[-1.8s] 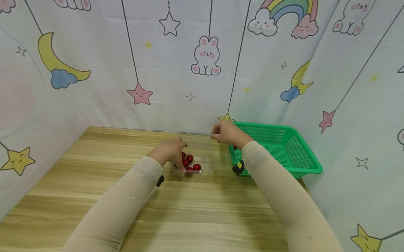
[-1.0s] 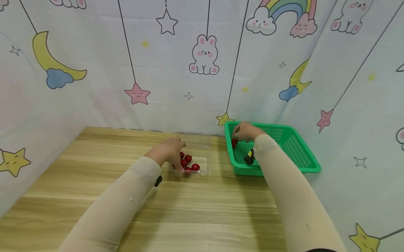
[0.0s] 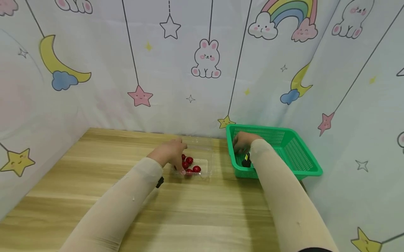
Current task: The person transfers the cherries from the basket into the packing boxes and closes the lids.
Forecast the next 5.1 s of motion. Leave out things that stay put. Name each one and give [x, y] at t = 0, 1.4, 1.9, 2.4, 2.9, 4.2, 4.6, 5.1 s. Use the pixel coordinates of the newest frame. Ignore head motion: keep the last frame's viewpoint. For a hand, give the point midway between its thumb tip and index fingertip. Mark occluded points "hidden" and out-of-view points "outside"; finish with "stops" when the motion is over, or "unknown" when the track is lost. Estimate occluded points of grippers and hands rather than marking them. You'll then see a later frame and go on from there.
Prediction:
red cherry: hidden [218, 144] [196, 160] [193, 164] stops
right hand: [228, 149] [213, 144] [194, 161] [191, 163] [208, 140] [231, 149] [231, 148] [226, 136]

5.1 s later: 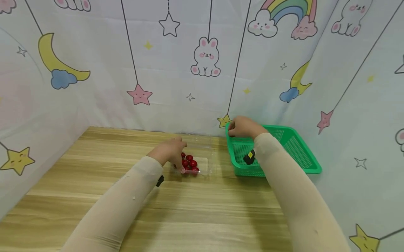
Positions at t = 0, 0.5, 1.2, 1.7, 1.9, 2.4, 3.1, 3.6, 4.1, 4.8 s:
clear plastic clamshell box: [193, 160] [193, 160] [193, 160] [193, 160] [193, 160] [191, 159] [190, 157] [191, 154] stops
red cherry: hidden [203, 153] [201, 168] stops
left hand: [183, 157] [183, 157] [183, 157] [182, 155] [180, 147] [171, 146] [170, 144] [171, 133] [172, 134] [169, 144]
right hand: [225, 134] [199, 154] [195, 165] [197, 144] [201, 142] [208, 142] [205, 146] [206, 143] stops

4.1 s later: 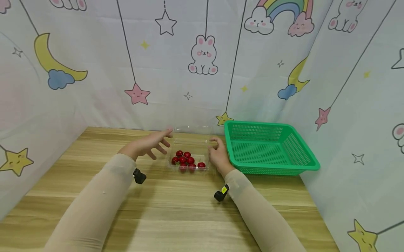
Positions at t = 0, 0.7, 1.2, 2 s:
left hand: [170, 133] [167, 143] [167, 147] [166, 148]

